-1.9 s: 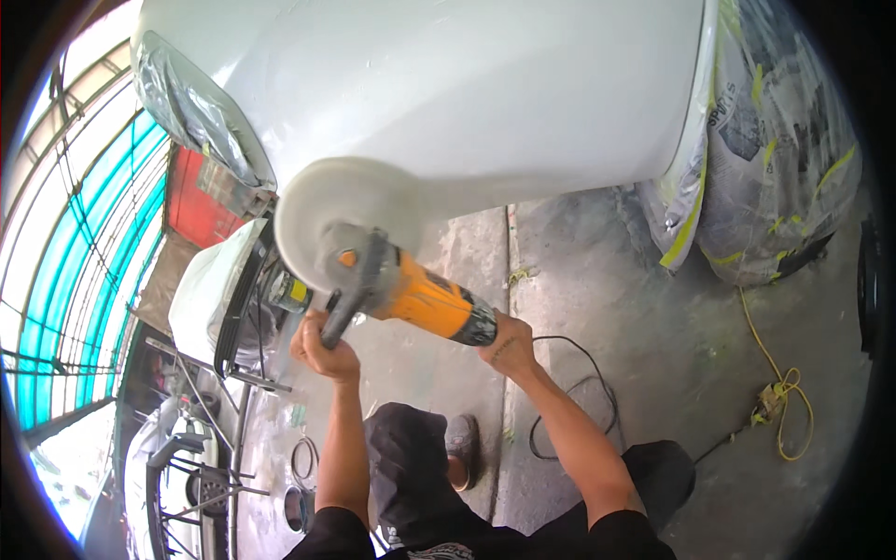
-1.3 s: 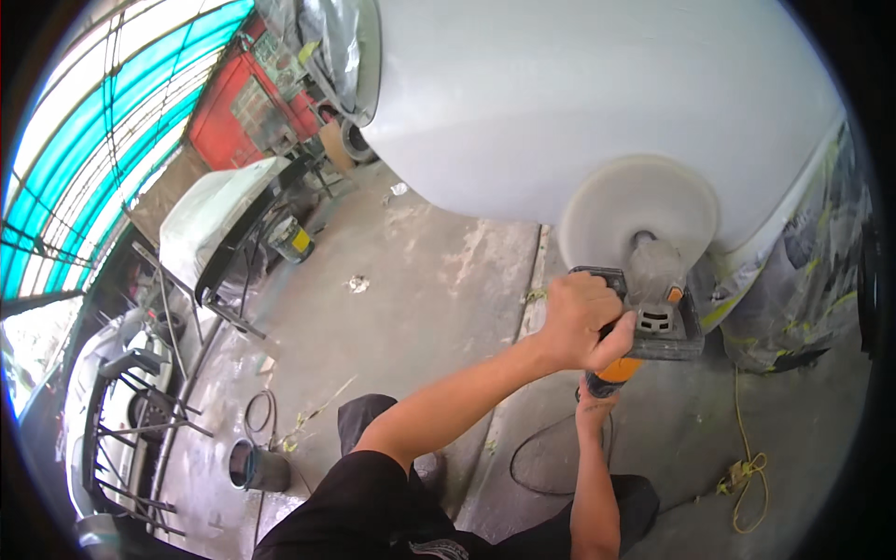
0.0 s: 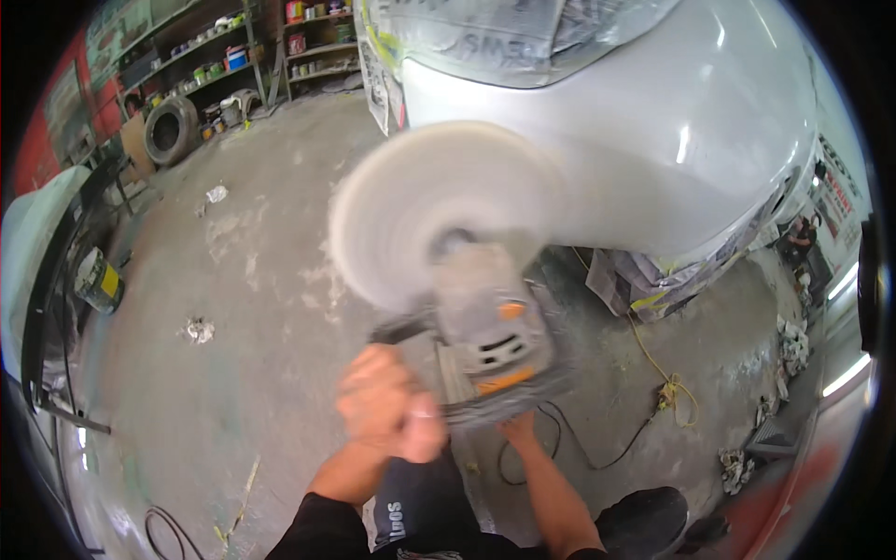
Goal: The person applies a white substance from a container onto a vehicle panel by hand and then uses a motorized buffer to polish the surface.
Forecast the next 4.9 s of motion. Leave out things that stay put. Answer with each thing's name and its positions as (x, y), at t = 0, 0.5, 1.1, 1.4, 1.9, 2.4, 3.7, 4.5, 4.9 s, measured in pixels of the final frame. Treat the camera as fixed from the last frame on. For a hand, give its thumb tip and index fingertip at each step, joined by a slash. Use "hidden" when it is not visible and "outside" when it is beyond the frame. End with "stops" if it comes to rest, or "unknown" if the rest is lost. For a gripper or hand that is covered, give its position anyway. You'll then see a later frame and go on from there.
orange rotary buffer with white pad: (483, 301) (615, 284) (403, 322) (492, 320) (545, 304) (496, 309) (590, 293) (709, 253) (660, 244)
left hand: (430, 391)/(415, 405) (645, 345)/(620, 361) (409, 397)/(403, 406) (486, 398)/(470, 407) (566, 367)/(548, 375) (566, 371)/(552, 384) (643, 339)/(636, 352) (759, 278)/(754, 284) (724, 294)/(701, 308)
right hand: (490, 405)/(498, 390) (528, 382)/(536, 372) (450, 384)/(456, 370) (497, 382)/(503, 370) (460, 378)/(465, 369) (424, 374)/(428, 366) (510, 369)/(507, 368) (625, 348)/(629, 347) (627, 354)/(628, 350)

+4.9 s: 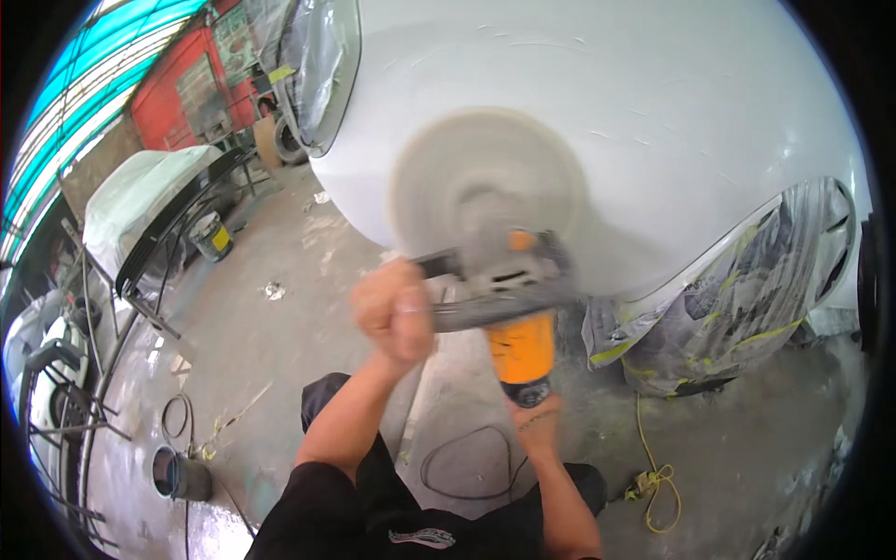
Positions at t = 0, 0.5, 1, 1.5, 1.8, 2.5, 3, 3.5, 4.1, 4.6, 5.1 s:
orange rotary buffer with white pad: (507, 266) (492, 255) (640, 218) (444, 183) (653, 206) (417, 189) (709, 214) (701, 247) (793, 233) (710, 279) (716, 295)
left hand: (411, 289)/(417, 307) (366, 269)/(392, 291) (604, 170)/(581, 210) (333, 189)/(316, 183) (614, 139)/(594, 183) (293, 194)/(282, 188) (719, 119)/(678, 159) (745, 200)/(693, 208) unknown
right hand: (513, 391)/(526, 391) (515, 397)/(530, 380) (571, 364)/(574, 375) (491, 341)/(509, 330) (576, 364)/(582, 371) (487, 343)/(505, 326) (615, 350)/(616, 360) (583, 353)/(580, 373) (663, 296)/(654, 319) (552, 326)/(539, 343) (540, 329)/(528, 347)

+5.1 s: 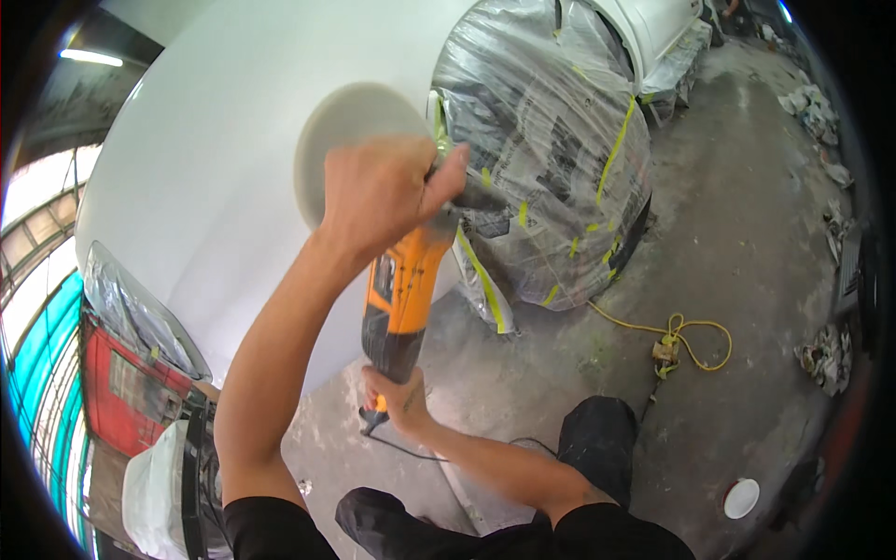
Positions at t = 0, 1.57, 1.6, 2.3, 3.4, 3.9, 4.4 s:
orange rotary buffer with white pad: (409, 235) (411, 262) (412, 275) (410, 100) (408, 136) (398, 216) (420, 256)
left hand: (462, 153)/(412, 178) (433, 197)/(394, 222) (426, 223)/(391, 248) outside/(418, 3) (431, 8)/(388, 50) (388, 148)/(360, 188) (440, 192)/(409, 216)
right hand: (366, 372)/(372, 388) (393, 388)/(403, 405) (399, 398)/(408, 414) (384, 240)/(390, 256) (385, 282)/(394, 297) (407, 350)/(418, 362) (410, 376)/(418, 388)

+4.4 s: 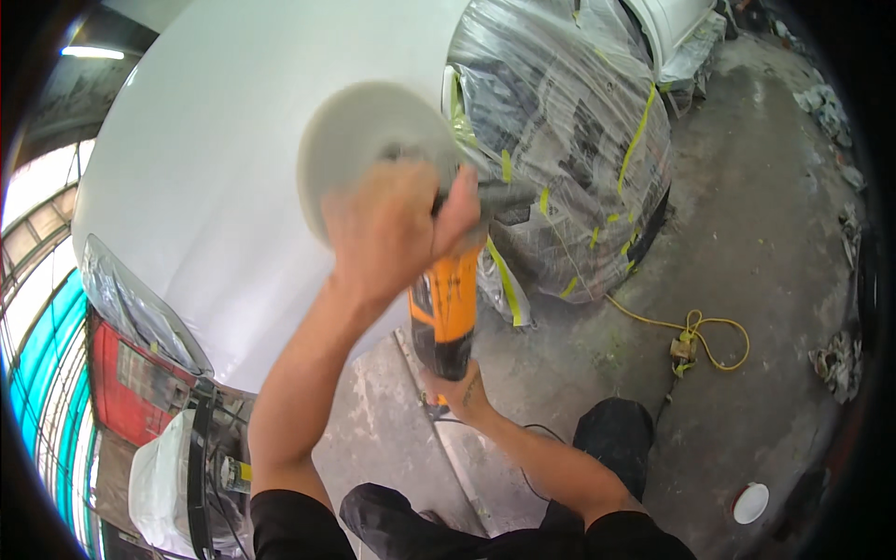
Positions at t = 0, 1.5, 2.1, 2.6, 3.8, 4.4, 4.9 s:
orange rotary buffer with white pad: (437, 245) (354, 277) (365, 255) (291, 340) (345, 277) (248, 342) (290, 298)
left hand: (463, 173)/(426, 200) (255, 296)/(272, 323) (244, 281)/(279, 304) (210, 400)/(243, 395) (240, 322)/(270, 340) (179, 405)/(205, 397) (211, 359)/(235, 367)
right hand: (423, 373)/(431, 385) (436, 379)/(444, 369) (480, 353)/(480, 362) (410, 397)/(421, 392) (465, 362)/(471, 374) (369, 386)/(396, 381) (423, 362)/(442, 371)

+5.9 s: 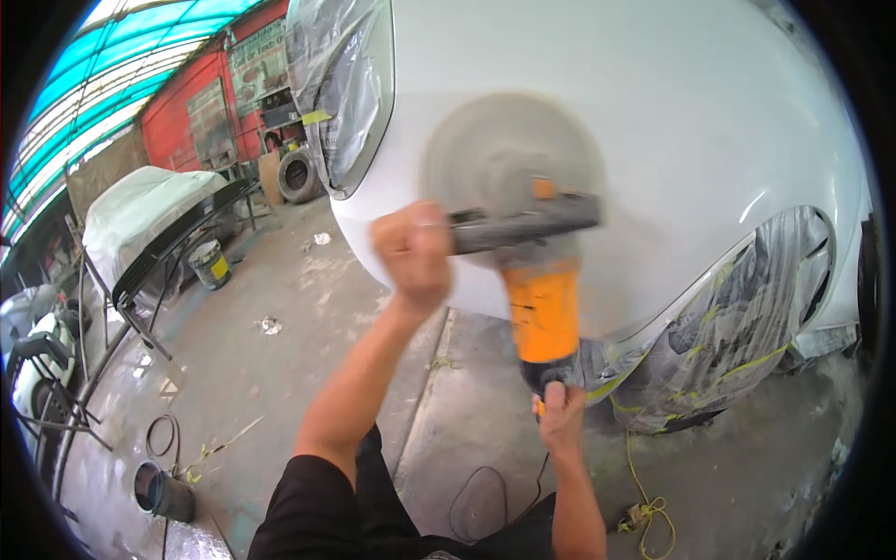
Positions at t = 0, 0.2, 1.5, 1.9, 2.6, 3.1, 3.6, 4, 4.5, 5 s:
orange rotary buffer with white pad: (532, 238) (417, 232) (572, 261) (639, 265) (431, 259) (497, 279) (657, 286) (395, 278) (572, 320) (468, 305)
left hand: (426, 207)/(436, 241) (290, 226)/(325, 240) (500, 221)/(488, 259) (615, 195)/(595, 231) (316, 289)/(347, 306) (391, 289)/(413, 313) (672, 216)/(647, 249) (292, 289)/(307, 294) (512, 306)/(511, 329) (356, 304)/(379, 317)
right hand: (549, 381)/(542, 400) (482, 367)/(491, 374) (540, 398)/(554, 399) (568, 385)/(570, 401) (547, 382)/(563, 360) (551, 405)/(568, 385) (576, 392)/(579, 410) (458, 397)/(474, 388) (551, 445)/(562, 447) (493, 426)/(513, 424)

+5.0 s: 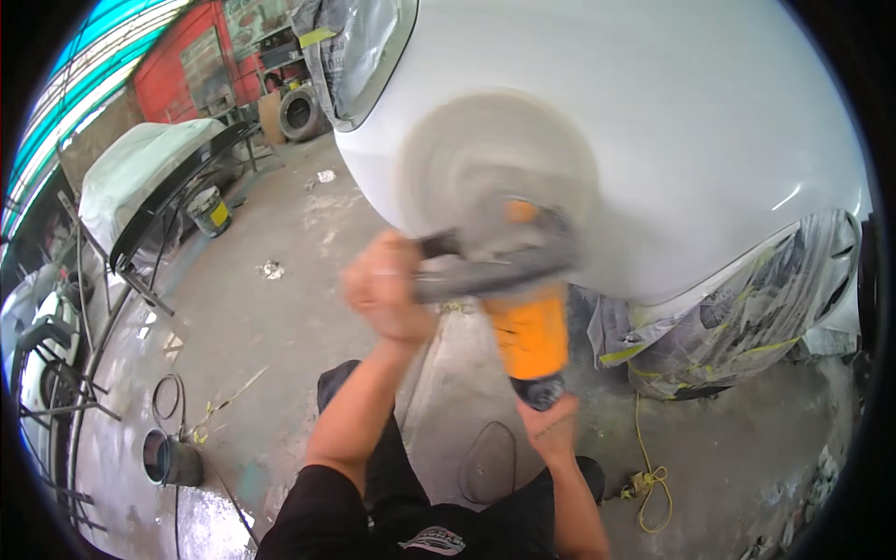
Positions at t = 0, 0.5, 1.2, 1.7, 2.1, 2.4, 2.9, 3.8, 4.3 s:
orange rotary buffer with white pad: (511, 259) (467, 262) (423, 242) (647, 278) (672, 268) (594, 293) (776, 199) (771, 219) (792, 240)
left hand: (385, 259)/(411, 274) (326, 275)/(365, 284) (290, 258)/(296, 245) (644, 260)/(622, 283) (718, 340)/(677, 278) (642, 342)/(591, 272) unknown
right hand: (522, 392)/(543, 390) (514, 396)/(533, 383) (493, 374)/(509, 363) (565, 398)/(572, 394) (545, 397)/(547, 403) (463, 403)/(495, 407) (624, 300)/(599, 318) (649, 372)/(636, 397) (644, 365)/(645, 380)

